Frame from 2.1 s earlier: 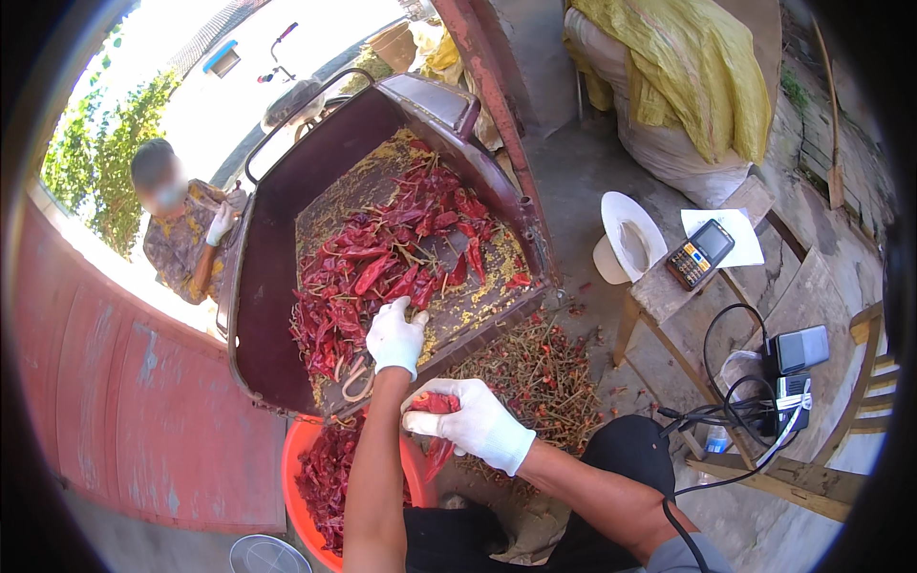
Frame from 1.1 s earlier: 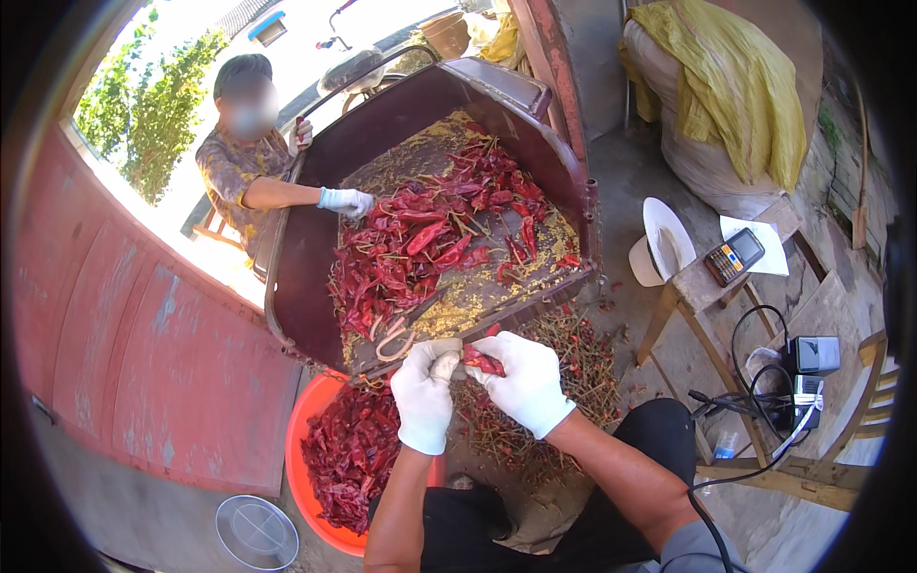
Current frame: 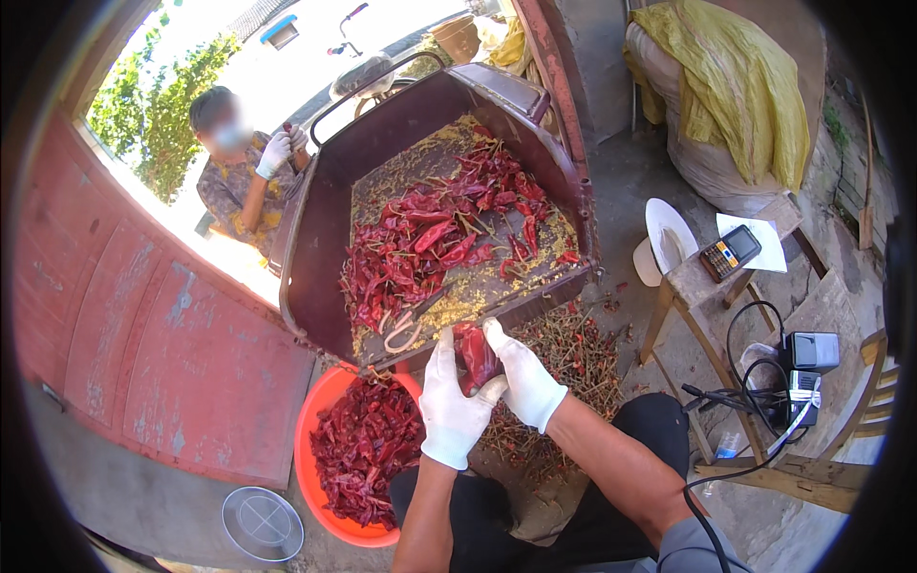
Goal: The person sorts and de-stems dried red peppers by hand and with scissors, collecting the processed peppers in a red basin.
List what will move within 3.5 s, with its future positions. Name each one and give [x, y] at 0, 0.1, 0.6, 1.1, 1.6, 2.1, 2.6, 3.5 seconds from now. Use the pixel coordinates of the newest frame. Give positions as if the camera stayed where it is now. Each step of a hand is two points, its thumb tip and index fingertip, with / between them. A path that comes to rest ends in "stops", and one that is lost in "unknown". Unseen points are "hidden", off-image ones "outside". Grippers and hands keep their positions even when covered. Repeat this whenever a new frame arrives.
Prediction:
handful of dried red peppers: [476, 358] [476, 360] [458, 371] [310, 443] hidden hidden hidden hidden
short dried red pepper: [507, 268] [507, 268] [507, 268] [507, 268] [507, 268] [482, 282] [468, 324] [475, 353]
left hand: [503, 380]/[446, 333] [499, 376]/[445, 331] [467, 385]/[437, 345] [321, 443]/[289, 426] [486, 287]/[482, 263] [470, 289]/[466, 281] [464, 334]/[466, 329] [450, 336]/[456, 328]
right hand: [488, 322]/[461, 334] [488, 325]/[460, 337] [463, 356]/[447, 367] [475, 335]/[468, 334] [448, 382]/[446, 390] [479, 339]/[477, 333] [479, 329]/[470, 327] [469, 352]/[466, 346]

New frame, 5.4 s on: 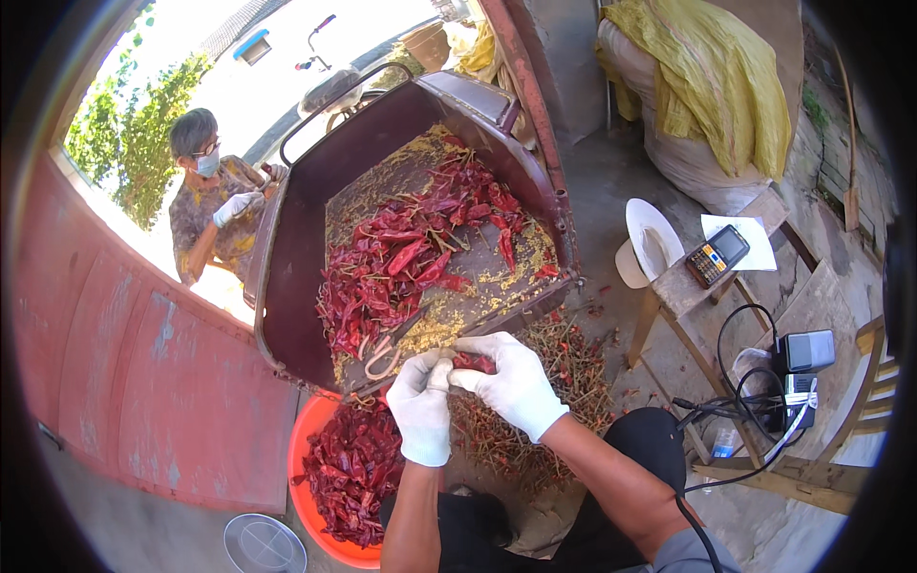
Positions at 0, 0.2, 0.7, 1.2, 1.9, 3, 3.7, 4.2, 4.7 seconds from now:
pink-handled scissors: [390, 345] [390, 345] [390, 345] [390, 345] [393, 340] [390, 358] [386, 344] [447, 374] [440, 382]
short dried red pepper: [473, 362] [463, 369] [454, 384] [463, 378] [468, 358] [481, 351] [474, 337] [471, 339] [477, 327]
left hand: [440, 362]/[443, 355] [431, 371]/[432, 361] [437, 375]/[437, 369] [357, 357]/[371, 360] [382, 365]/[374, 350] [393, 375]/[380, 356] [381, 365]/[389, 353] [440, 395]/[443, 381] [463, 403]/[448, 359]
right hand: [451, 377]/[463, 343] [443, 387]/[453, 360] [452, 391]/[449, 373] [448, 388]/[450, 363] [470, 357]/[456, 350] [477, 350]/[465, 343] [473, 341]/[463, 337] [467, 345]/[461, 338] [477, 341]/[466, 316]

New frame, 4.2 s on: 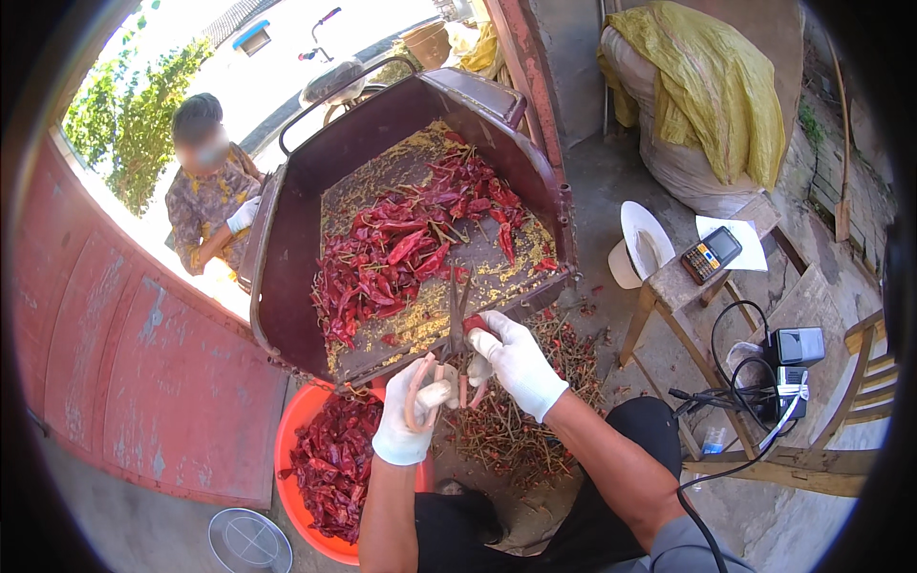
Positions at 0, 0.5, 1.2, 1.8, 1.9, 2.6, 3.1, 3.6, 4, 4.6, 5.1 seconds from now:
pink-handled scissors: [450, 361] [442, 369] [445, 383] [430, 401] [427, 403] [426, 407] [436, 390] [416, 393] [395, 387] [414, 396] [376, 357]
short dried red pepper: [474, 327] [481, 314] [483, 318] [480, 332] [478, 337] [470, 347] [472, 345] [464, 340] [451, 365] [450, 371] [493, 328]
left hand: [444, 381]/[445, 369] [465, 390]/[450, 346] [446, 412]/[442, 371] [437, 423]/[437, 385] [435, 425]/[437, 388] [439, 427]/[437, 391] [432, 406]/[435, 373] [450, 395]/[428, 363] [435, 377]/[428, 365] [436, 379]/[430, 375] [384, 378]/[369, 369]
right hand: [470, 332]/[463, 326] [481, 329]/[470, 304] [487, 325]/[472, 306] [492, 335]/[472, 326] [491, 339]/[471, 329] [480, 349]/[456, 338] [475, 342]/[454, 331] [469, 339]/[459, 326] [457, 366]/[447, 355] [456, 365]/[450, 356] [504, 328]/[489, 311]

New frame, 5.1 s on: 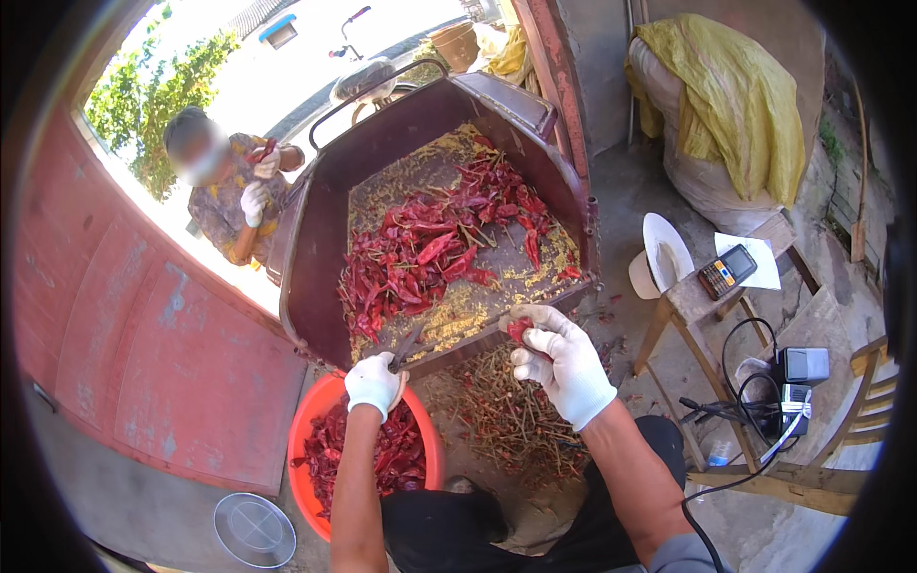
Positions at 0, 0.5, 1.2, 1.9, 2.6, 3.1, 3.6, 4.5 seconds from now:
short dried red pepper: [519, 331] [527, 342] [482, 345] [491, 366] hidden hidden hidden hidden
stubby dried red pepper: [481, 276] [481, 276] [481, 276] [481, 276] [483, 275] [468, 272] [487, 353] [489, 358]
left hand: [407, 374]/[392, 364] [399, 331]/[403, 318] [460, 344]/[459, 335] [464, 372]/[461, 356] [474, 300]/[476, 277] [472, 282]/[463, 270] [476, 369]/[466, 336] [462, 352]/[463, 344]
right hand: [530, 332]/[516, 314] [525, 322]/[521, 325] [479, 350]/[478, 334] [477, 367]/[477, 357] [458, 369]/[466, 386] [493, 336]/[492, 334] [477, 374]/[485, 335] [467, 370]/[468, 371]

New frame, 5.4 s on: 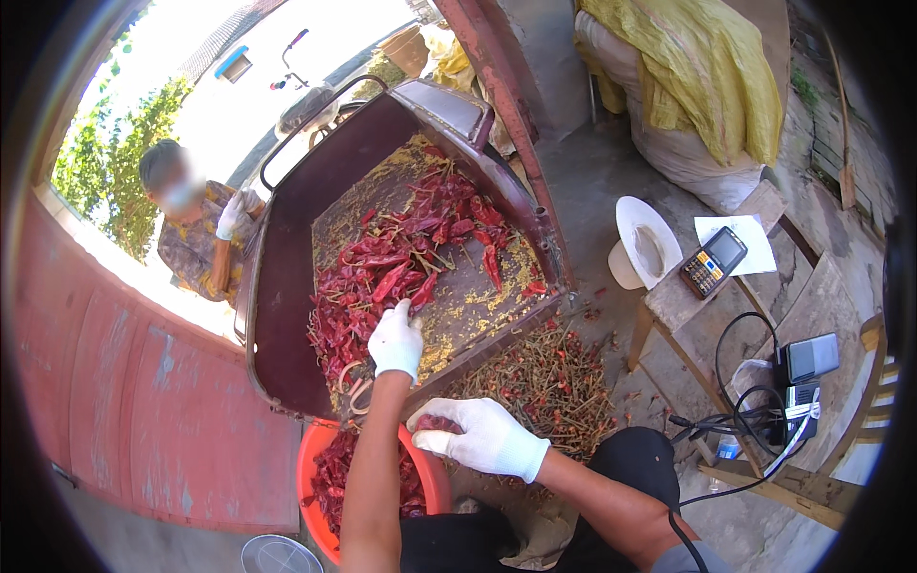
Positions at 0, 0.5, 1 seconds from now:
stubby dried red pepper: [437, 424] [437, 405] hidden
long dried red pepper: [423, 292] [421, 294] [446, 400]
left hand: [417, 322]/[407, 305] [414, 318]/[406, 310] [431, 397]/[441, 395]
right hand: [416, 438]/[418, 425] [417, 420]/[423, 399] [446, 416]/[436, 374]

